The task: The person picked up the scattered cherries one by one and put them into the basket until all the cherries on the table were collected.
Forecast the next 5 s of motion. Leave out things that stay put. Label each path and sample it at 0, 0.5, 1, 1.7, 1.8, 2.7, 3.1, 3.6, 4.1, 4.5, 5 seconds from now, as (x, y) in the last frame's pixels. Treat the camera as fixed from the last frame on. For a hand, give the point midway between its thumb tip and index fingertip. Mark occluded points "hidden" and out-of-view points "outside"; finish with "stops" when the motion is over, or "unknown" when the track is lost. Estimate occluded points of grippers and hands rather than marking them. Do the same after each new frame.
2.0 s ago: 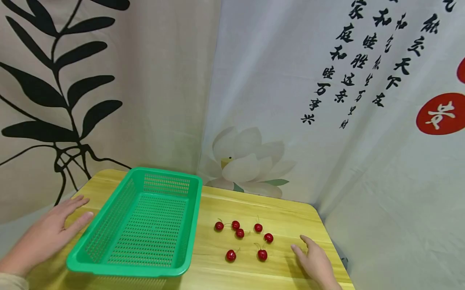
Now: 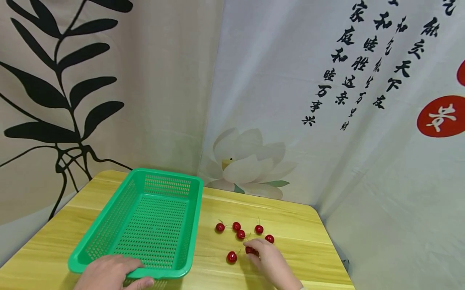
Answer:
green plastic basket: (143, 222) (144, 223) (144, 224) (144, 223) (144, 223) (143, 223) (147, 219) (154, 212) stops
red cherry: (251, 251) (216, 235) (167, 237) (157, 257) (158, 257) (167, 252) stops
red cherry: (232, 257) (232, 257) (232, 257) (232, 257) (232, 257) (232, 257) (232, 257) (232, 257) (231, 257) (226, 236) (191, 217)
left hand: (143, 279) (140, 281) (140, 281) (140, 281) (140, 280) (141, 281) (148, 274) (156, 262) (157, 263) (154, 264) (154, 264)
right hand: (242, 249) (207, 235) (158, 237) (152, 260) (152, 260) (230, 238) (228, 252) (227, 257) (225, 257) (219, 235) (184, 217)

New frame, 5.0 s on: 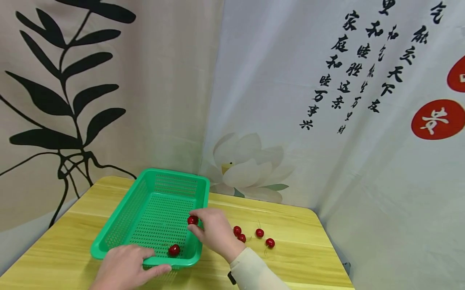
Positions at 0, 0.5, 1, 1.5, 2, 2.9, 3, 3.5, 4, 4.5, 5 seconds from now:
red cherry: (193, 221) (180, 230) (175, 239) (175, 242) (177, 245) (181, 252) stops
red cherry: (270, 242) (270, 242) (270, 242) (270, 242) (270, 242) (270, 242) (269, 243) (269, 243) (251, 214) (183, 230) (183, 239)
right hand: (186, 220) (172, 230) (168, 241) (169, 244) (168, 243) (226, 210) (244, 216) (265, 242) (245, 213) (176, 230) (176, 241)

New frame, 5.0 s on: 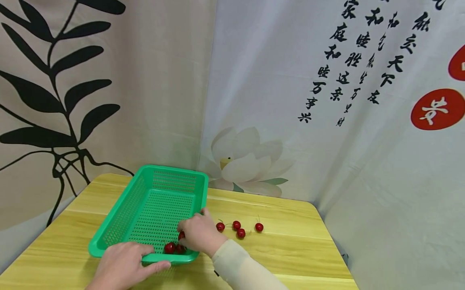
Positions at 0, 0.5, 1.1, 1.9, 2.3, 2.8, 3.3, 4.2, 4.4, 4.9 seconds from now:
red cherry: (259, 227) (259, 227) (238, 219) (209, 206) (172, 239) hidden hidden hidden hidden hidden
red cherry: (240, 234) (240, 234) (240, 234) (240, 234) (240, 234) (240, 234) (240, 234) (198, 209) (174, 232) (175, 238)
right hand: (175, 237) (173, 241) (241, 212) (202, 207) (164, 242) (175, 232) (232, 221) (193, 211) (168, 235) (167, 243)

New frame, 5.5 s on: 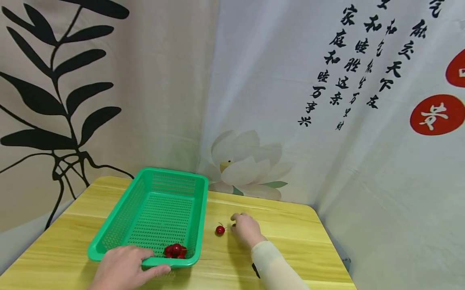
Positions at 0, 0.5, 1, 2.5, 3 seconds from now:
red cherry: (234, 226) (233, 229) (229, 208) (156, 256) (156, 256)
red cherry: (219, 230) (219, 230) (219, 230) (224, 215) (168, 240)
right hand: (229, 223) (228, 231) (222, 209) (217, 214) (163, 242)

